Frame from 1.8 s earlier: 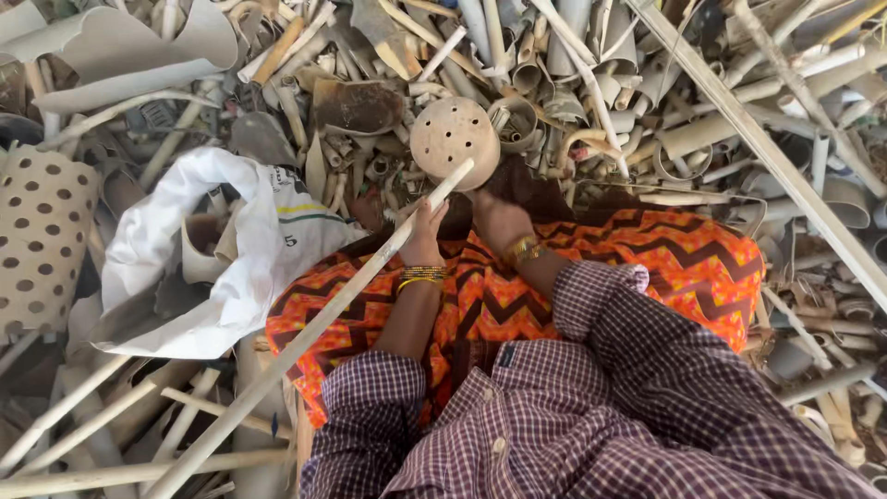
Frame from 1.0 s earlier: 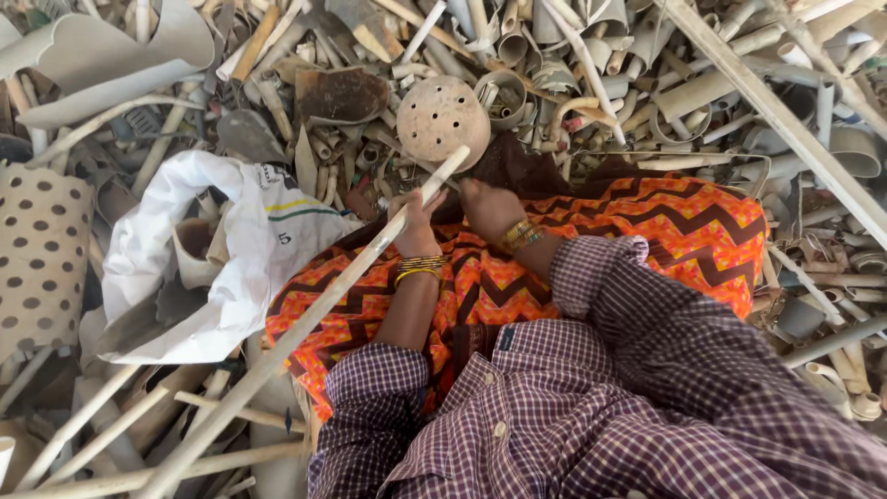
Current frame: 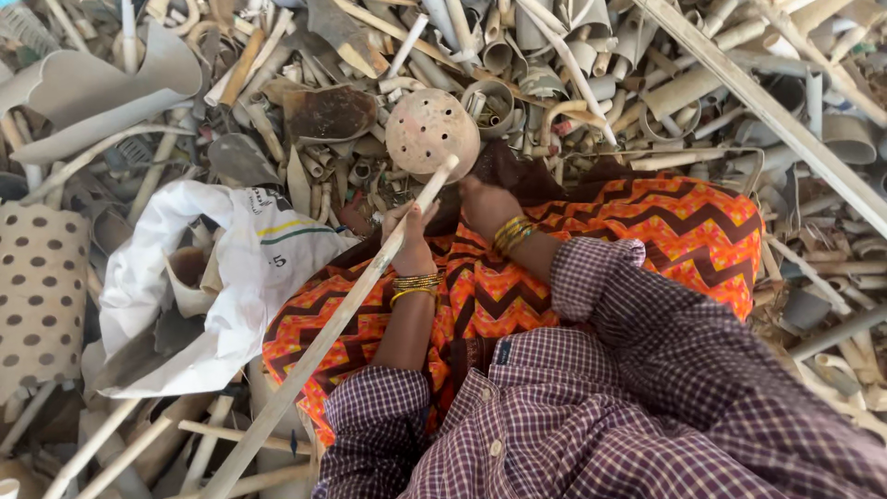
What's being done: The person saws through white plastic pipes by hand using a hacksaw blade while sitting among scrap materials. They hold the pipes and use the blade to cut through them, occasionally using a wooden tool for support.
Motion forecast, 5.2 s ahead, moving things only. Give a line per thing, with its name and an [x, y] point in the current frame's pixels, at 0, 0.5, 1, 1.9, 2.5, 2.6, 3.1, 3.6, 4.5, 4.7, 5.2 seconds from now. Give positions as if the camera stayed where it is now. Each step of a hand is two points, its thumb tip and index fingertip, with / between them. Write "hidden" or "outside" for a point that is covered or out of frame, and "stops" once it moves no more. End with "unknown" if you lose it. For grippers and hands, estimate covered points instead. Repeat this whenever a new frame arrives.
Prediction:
long white plastic pipe: [333, 327] [334, 328] [330, 329] [342, 331] [338, 317] [333, 317] [337, 322] [262, 325] [283, 342] [275, 352] [246, 381]
red hacksaw blade: [449, 182] [418, 156] [403, 179] [448, 173] [438, 164] [406, 182] [405, 174] [421, 177] [444, 181] [447, 174] [455, 155]
left hand: [411, 206]/[414, 207] [409, 208]/[411, 208] [413, 209]/[414, 206] [413, 211]/[414, 211] [411, 212]/[412, 212] [411, 211]/[411, 214] [393, 211]/[391, 215] [257, 242]/[257, 231] [280, 232]/[277, 228] [282, 228]/[285, 225] [350, 181]/[348, 178]
right hand: [462, 197]/[466, 188] [457, 200]/[464, 196] [458, 206]/[462, 202] [461, 203]/[466, 199] [462, 198]/[464, 192] [462, 202]/[462, 196] [457, 206]/[463, 198] [470, 263]/[474, 254] [473, 228]/[476, 216] [479, 254]/[481, 243] [464, 209]/[471, 194]

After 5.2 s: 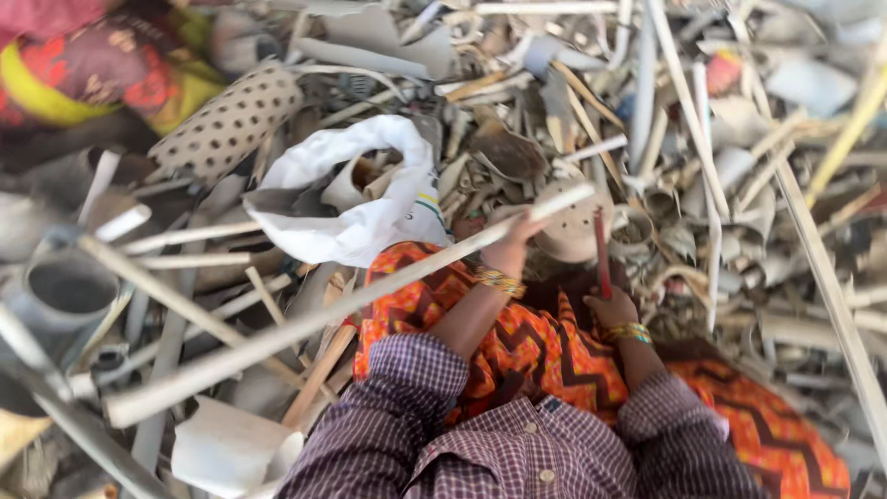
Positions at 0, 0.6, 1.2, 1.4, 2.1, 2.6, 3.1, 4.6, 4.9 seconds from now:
long white plastic pipe: [352, 302] [391, 256] [394, 316] [401, 319] [403, 305] [387, 330] [409, 308] [414, 312] [419, 312]
red hacksaw blade: [603, 252] [609, 239] [576, 225] [591, 238] [577, 236] [596, 234] [590, 259] [580, 273] [589, 270]
left hand: [531, 214]/[529, 212] [545, 232]/[550, 235] [558, 242]/[559, 239] [556, 247]/[555, 243] [561, 250]/[563, 247] [554, 256]/[561, 252] [541, 260]/[548, 260] [523, 263]/[534, 269] [524, 263]/[535, 267]
right hand: [582, 298]/[594, 291] [588, 293]/[603, 286] [577, 277]/[590, 273] [576, 278]/[589, 275] [576, 275]/[586, 280] [585, 283]/[596, 286] [584, 283]/[593, 290] [580, 291]/[589, 294] [587, 286]/[595, 292]

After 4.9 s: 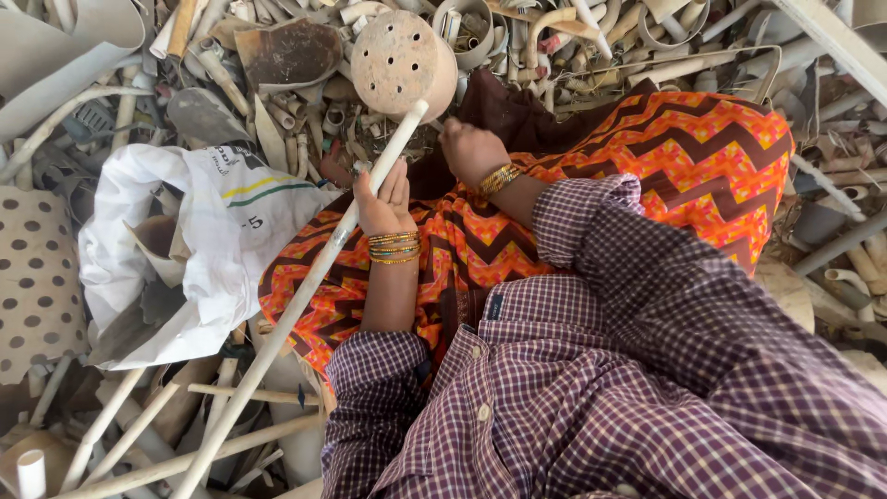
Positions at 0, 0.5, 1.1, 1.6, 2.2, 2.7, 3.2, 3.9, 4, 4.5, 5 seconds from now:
long white plastic pipe: [301, 299] [302, 295] [283, 303] [301, 296] [318, 293] [322, 297] [324, 299] [308, 297] [314, 292] [333, 289] [323, 288]
red hacksaw blade: [430, 121] [428, 127] [414, 78] [389, 117] [410, 81] [399, 97] [388, 112] [423, 69] [424, 62] [435, 52] [450, 49]
left hand: [358, 170]/[377, 160] [362, 171]/[380, 161] [368, 168]/[377, 153] [386, 164]/[390, 148] [393, 169]/[396, 160] [392, 176]/[396, 168] [392, 177]/[394, 170] [392, 172]/[396, 165] stops
right hand: [439, 139]/[452, 138] [440, 142]/[453, 139] [449, 135]/[460, 134] [442, 142]/[453, 136] [446, 131]/[461, 135] [444, 136]/[454, 136] [440, 140]/[450, 144] [453, 120]/[463, 124] [457, 119]/[468, 123] [461, 110]/[464, 122] [467, 101]/[465, 119]

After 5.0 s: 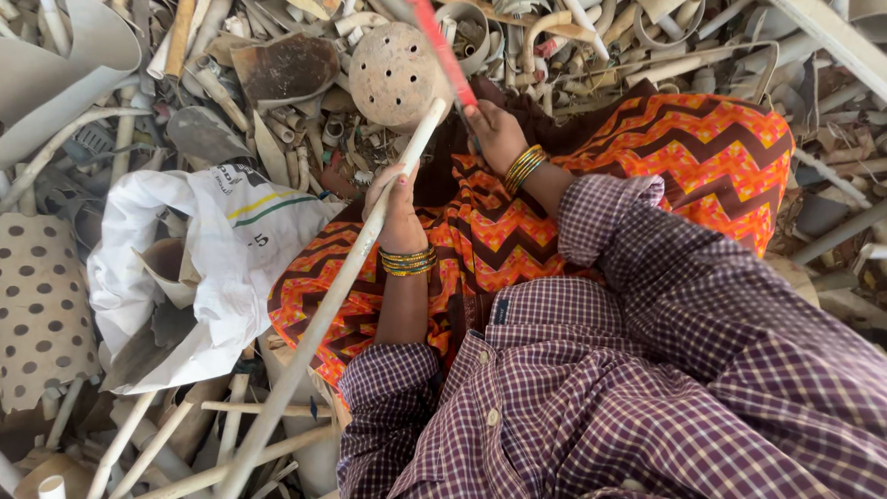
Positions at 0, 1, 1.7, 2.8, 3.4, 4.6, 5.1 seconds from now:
long white plastic pipe: [331, 299] [323, 303] [264, 313] [324, 278] [326, 283] stops
red hacksaw blade: [446, 58] [417, 88] [476, 81] [355, 143] [354, 151] [361, 167] [381, 158]
left hand: [398, 177]/[400, 169] [399, 179]/[403, 172] [406, 167]/[409, 152] [361, 177]/[373, 159] [366, 174]/[369, 162] [360, 188]/[367, 181] [360, 188]/[367, 181]
right hand: [465, 108]/[464, 126] [448, 133]/[454, 136] [454, 111]/[461, 126] [432, 186]/[414, 151] [423, 191]/[406, 158] [422, 196]/[422, 184] [429, 181]/[429, 171]

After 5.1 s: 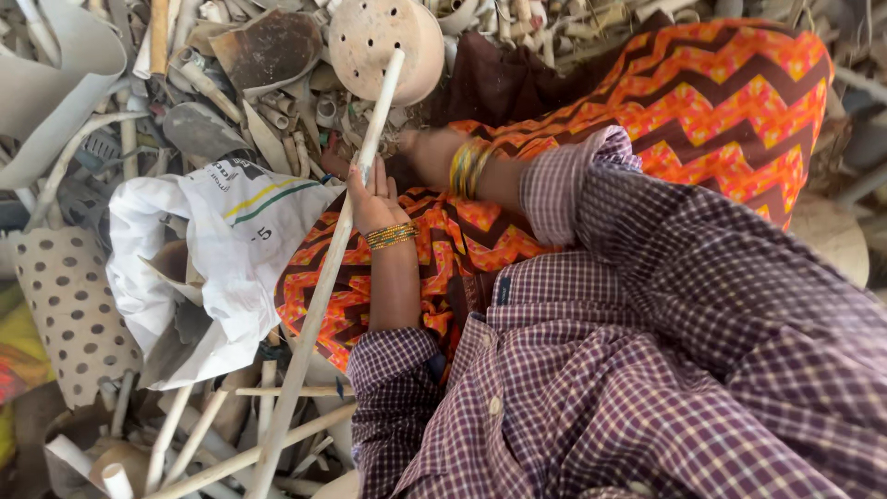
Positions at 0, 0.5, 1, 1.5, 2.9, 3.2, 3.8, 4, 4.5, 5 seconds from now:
long white plastic pipe: [327, 274] [328, 278] [335, 258] [361, 223] [345, 272] [335, 275] [340, 272] [331, 282] stops
red hacksaw blade: [366, 137] [385, 126] [398, 106] [410, 86] hidden hidden [372, 132] [401, 97] [388, 105] [374, 113]
left hand: [348, 171]/[356, 162] [340, 179]/[352, 175] [342, 176]/[364, 166] [381, 145]/[389, 138] [366, 149]/[378, 145] [360, 153]/[376, 149] [353, 158]/[370, 148] [359, 157]/[369, 151] [378, 149]/[370, 136] [379, 151]/[370, 137]
right hand: [419, 156]/[418, 145] [422, 158]/[420, 143] [429, 174]/[430, 164] [447, 135]/[448, 115] [431, 140]/[436, 125] [432, 135]/[440, 121] [435, 150]/[442, 139] [437, 142]/[445, 130] [440, 144]/[446, 131] [433, 149]/[438, 135]

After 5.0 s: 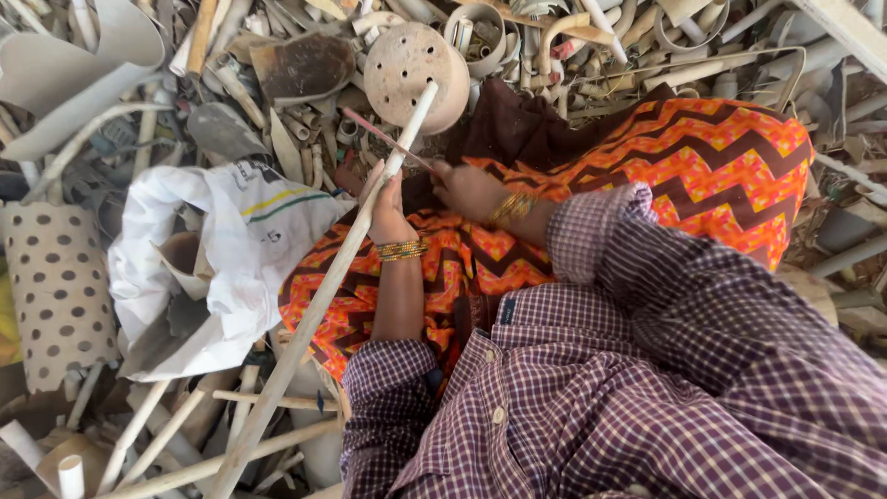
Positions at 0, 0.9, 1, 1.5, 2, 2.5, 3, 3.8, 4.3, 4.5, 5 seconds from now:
red hacksaw blade: [388, 140] [392, 129] [395, 130] [415, 123] [402, 130] [389, 137] [385, 125] [414, 117] [391, 135] [397, 113] [415, 113]

